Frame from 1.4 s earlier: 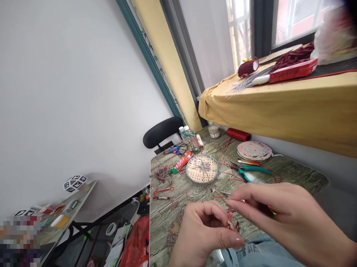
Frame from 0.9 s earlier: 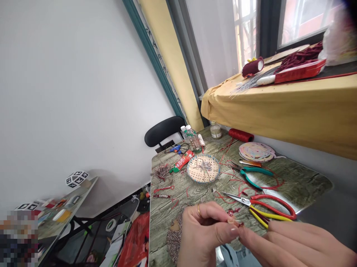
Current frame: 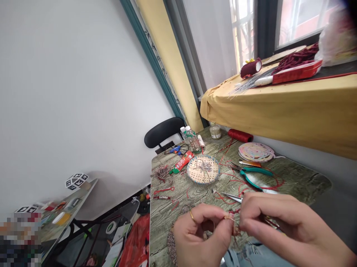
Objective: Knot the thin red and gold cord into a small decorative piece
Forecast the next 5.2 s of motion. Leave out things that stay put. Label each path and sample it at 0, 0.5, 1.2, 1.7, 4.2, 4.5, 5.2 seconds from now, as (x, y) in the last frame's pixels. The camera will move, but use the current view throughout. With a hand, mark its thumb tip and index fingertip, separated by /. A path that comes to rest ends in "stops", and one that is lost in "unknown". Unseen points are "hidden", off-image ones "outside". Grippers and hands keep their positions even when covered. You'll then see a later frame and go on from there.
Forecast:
left hand: (232, 221)/(230, 220) (235, 221)/(228, 220) (226, 215)/(226, 219) (231, 218)/(221, 219) (227, 218)/(230, 218) (230, 219)/(227, 213) (241, 225)/(229, 221)
right hand: (233, 218)/(251, 243) (226, 223)/(229, 235) (227, 222)/(222, 219) unknown

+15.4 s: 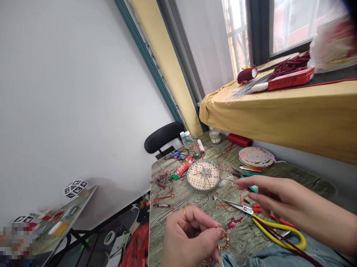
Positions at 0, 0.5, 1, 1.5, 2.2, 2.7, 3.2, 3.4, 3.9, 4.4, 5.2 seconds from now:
thin red and gold knotted cord: (225, 239) (226, 239) (216, 214) (222, 220) (225, 235) (225, 231) (217, 224) (219, 232) (219, 234) (215, 224) (219, 233)
left hand: (227, 233)/(216, 230) (229, 232)/(217, 231) (208, 213)/(215, 216) (226, 215)/(215, 220) (225, 239)/(212, 241) (229, 239)/(223, 229) (218, 220)/(215, 221) (225, 225)/(214, 225) (223, 219)/(218, 222) (222, 206)/(215, 216) (216, 217)/(216, 222)
right hand: (244, 197)/(234, 192) (223, 231)/(235, 248) (215, 204)/(208, 204) (207, 226)/(219, 230) (213, 243)/(233, 257) (217, 242)/(236, 256) (223, 231)/(224, 234) (231, 203)/(231, 217) (231, 225)/(222, 234) (226, 223)/(220, 234) (223, 219)/(213, 224)

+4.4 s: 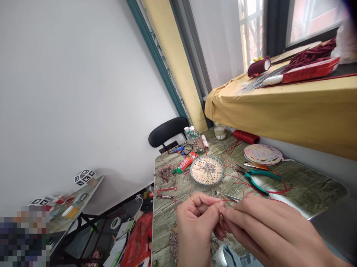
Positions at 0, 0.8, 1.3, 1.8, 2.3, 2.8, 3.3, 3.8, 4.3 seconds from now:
thin red and gold knotted cord: (221, 217) (225, 225) (228, 231) (227, 228) (217, 213) (211, 212) (213, 212) (211, 208) (207, 205)
left hand: (228, 199)/(220, 209) (223, 210)/(221, 215) (229, 222)/(226, 226) (218, 220)/(218, 220) (215, 210)/(211, 210) (211, 209)/(204, 209) (207, 207)/(207, 212) (205, 206)/(206, 213) (201, 205)/(202, 209)
right hand: (232, 216)/(225, 226) (229, 212)/(219, 216) (235, 225)/(236, 234) (267, 232)/(269, 247) (270, 225)/(275, 238) unknown

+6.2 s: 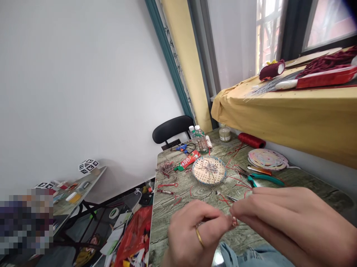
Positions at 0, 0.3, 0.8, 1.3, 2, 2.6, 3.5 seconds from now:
thin red and gold knotted cord: (234, 221) (230, 215) (224, 201) (217, 196) stops
left hand: (233, 219)/(234, 223) (231, 217)/(235, 215) (220, 195)/(221, 201) (215, 186)/(214, 193) (220, 194)/(216, 210) (218, 190)/(215, 202) (219, 193)/(214, 194)
right hand: (237, 211)/(237, 224) (221, 204)/(228, 215) (215, 198)/(219, 208) (226, 198)/(217, 198) (222, 200)/(218, 210) (238, 192)/(245, 198) (220, 192)/(227, 203)

